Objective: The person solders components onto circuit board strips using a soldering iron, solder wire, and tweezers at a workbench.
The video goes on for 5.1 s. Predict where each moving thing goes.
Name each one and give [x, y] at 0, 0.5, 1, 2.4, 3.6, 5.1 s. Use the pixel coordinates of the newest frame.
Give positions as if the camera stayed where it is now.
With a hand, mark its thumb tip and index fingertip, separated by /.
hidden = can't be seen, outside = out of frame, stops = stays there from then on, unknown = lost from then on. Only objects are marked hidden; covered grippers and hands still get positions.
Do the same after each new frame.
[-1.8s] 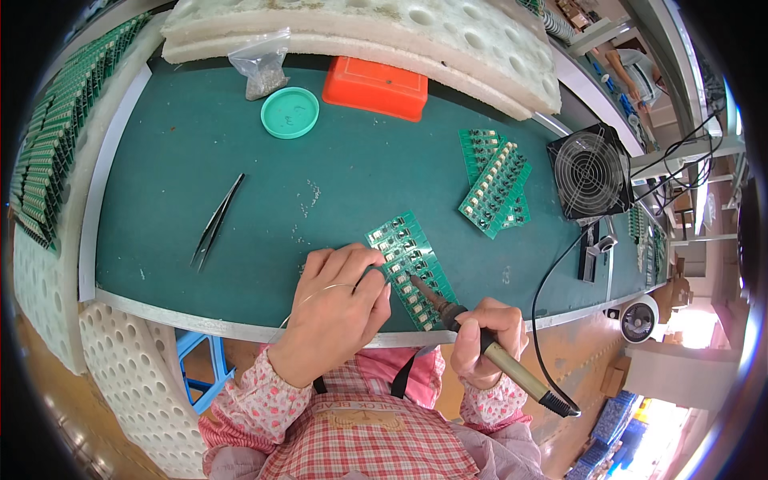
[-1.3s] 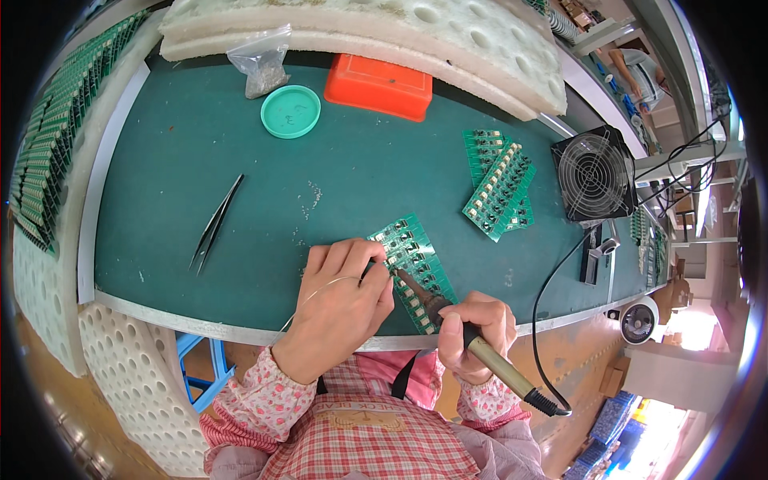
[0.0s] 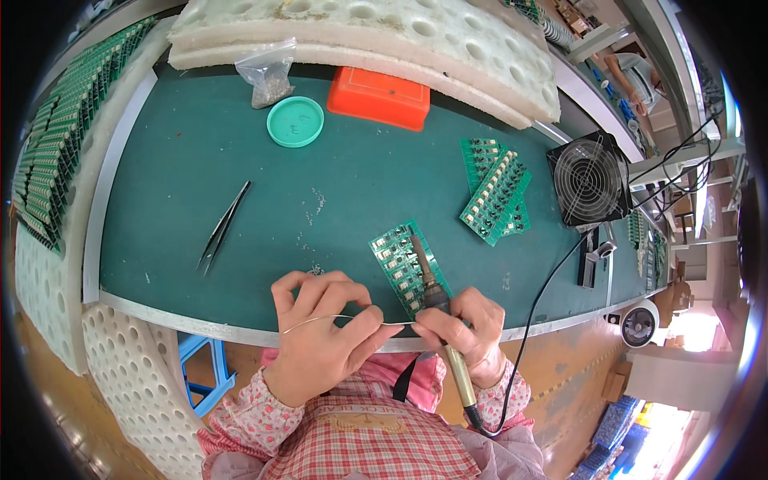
soldering iron: [445, 326] [464, 329] [453, 324] [458, 316] [472, 319] [486, 297]
thin solder wire: [342, 317] [324, 285] [325, 286] [328, 279] [316, 273] [350, 243]
left hand: [385, 328]/[371, 322] [373, 285]/[361, 299] [375, 285]/[361, 300] [373, 274]/[362, 287] [365, 269]/[357, 281] [372, 263]/[363, 237]
right hand: [411, 327]/[419, 316] [431, 308]/[447, 304] [420, 308]/[436, 303] [423, 292]/[440, 291] [441, 314]/[452, 294] [432, 306]/[497, 274]

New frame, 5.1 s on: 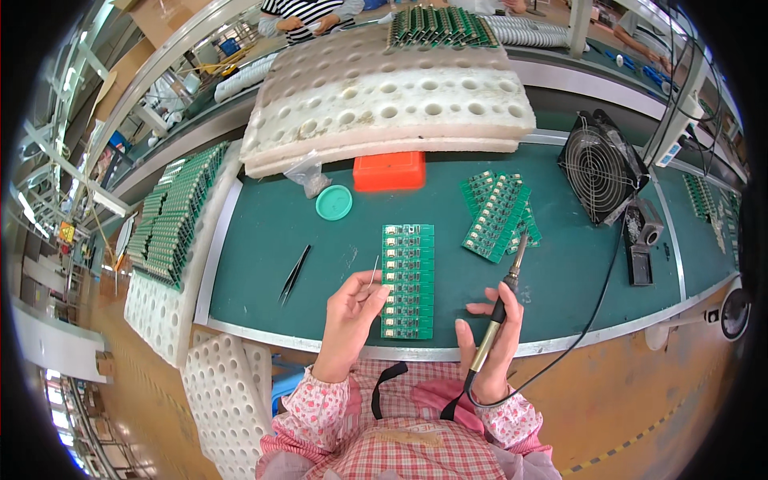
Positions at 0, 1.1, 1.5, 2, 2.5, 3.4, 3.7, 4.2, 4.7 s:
soldering iron: [499, 310] [506, 303] [511, 302] [514, 228] [513, 222] [437, 348] [436, 338] [421, 335] [429, 312]
thin solder wire: [372, 276] [325, 270] [247, 262] [227, 279] [274, 301] [320, 305] [372, 362] [348, 350] [266, 281]
green circuit board strip: [408, 282] [350, 275] [270, 264] [246, 276] stops
green circuit board strip: [497, 218] [497, 218] [497, 218] [497, 218] [497, 216] [408, 324] stops
left hand: [386, 288]/[386, 273] [337, 280]/[340, 268] [258, 272]/[259, 262] [231, 281]/[228, 279] [309, 293]/[302, 293] [335, 302]/[338, 295] [402, 369]/[391, 363] [385, 364]/[360, 363] [296, 280]/[290, 270]
right hand: [453, 324]/[501, 286] [474, 314]/[508, 278] [483, 313]/[516, 277] [479, 250]/[505, 212] [481, 249]/[511, 200] [426, 377]/[420, 355] [427, 370]/[416, 354] [410, 371]/[400, 353] [411, 354]/[407, 316]

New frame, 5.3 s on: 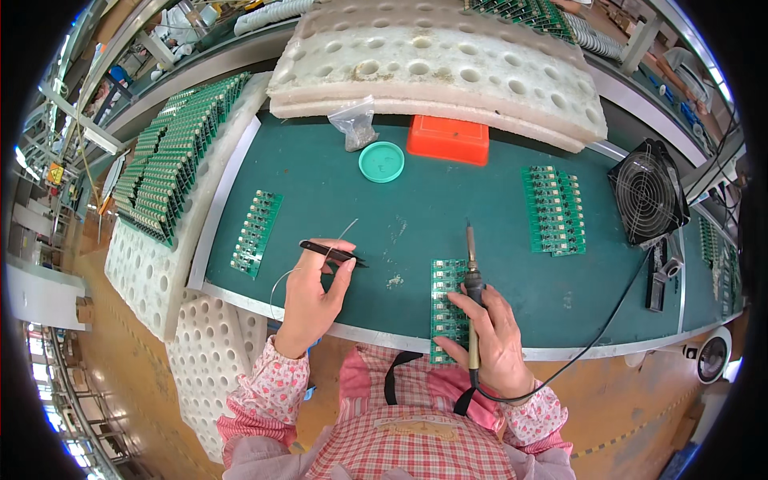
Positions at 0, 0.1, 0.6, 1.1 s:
soldering iron: [474, 300] [476, 301] [439, 287] [472, 283]
thin solder wire: [317, 264] [320, 264] [345, 298] [327, 280]
black tweezers: [334, 253] [337, 253] [384, 291] [341, 282]
left hand: [350, 263]/[347, 249] [352, 265]/[349, 252] [371, 295]/[383, 277] [356, 291]/[355, 281]
right hand: [442, 340]/[455, 295] [443, 339]/[456, 294] [434, 325]/[420, 308] [445, 303]/[449, 290]

